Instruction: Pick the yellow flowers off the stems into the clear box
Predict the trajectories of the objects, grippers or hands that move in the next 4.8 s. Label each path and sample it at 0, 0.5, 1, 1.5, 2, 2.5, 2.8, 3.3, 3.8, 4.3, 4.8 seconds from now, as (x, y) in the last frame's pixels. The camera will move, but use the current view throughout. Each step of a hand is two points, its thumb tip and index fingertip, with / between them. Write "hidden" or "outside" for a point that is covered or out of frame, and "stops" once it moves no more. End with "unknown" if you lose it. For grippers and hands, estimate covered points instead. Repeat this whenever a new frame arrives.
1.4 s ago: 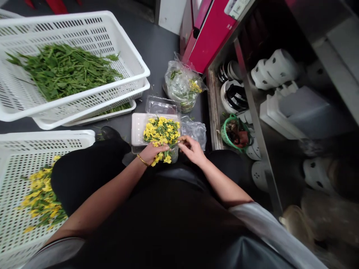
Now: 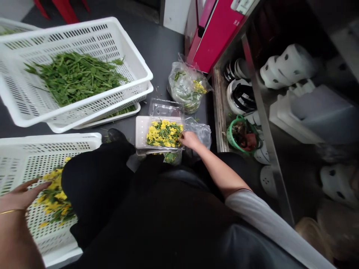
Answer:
small bunch of yellow flower sprigs: (180, 139) (168, 153) (171, 163) (157, 152) (157, 154) (166, 163) (162, 154) (159, 155) (159, 155) (166, 165) (164, 163)
right hand: (180, 139)/(181, 139) (171, 158)/(173, 156) (175, 153)/(177, 160) (178, 145)/(179, 142) (187, 141)/(186, 141) (185, 158)/(185, 159) (178, 162)/(178, 163) (176, 142)/(177, 141) (176, 136)/(177, 135) (179, 164)/(180, 166) (186, 160)/(184, 155)

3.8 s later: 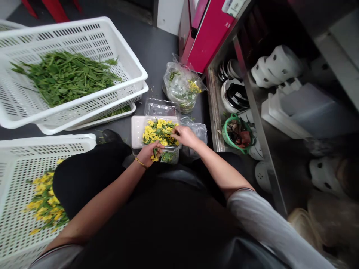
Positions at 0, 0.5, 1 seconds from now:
small bunch of yellow flower sprigs: (155, 154) (162, 164) (160, 162)
left hand: (160, 140)/(163, 147) (172, 166)/(170, 166) (169, 160)/(171, 157)
right hand: (172, 135)/(173, 134) (175, 162)/(176, 165) (182, 158)/(181, 154)

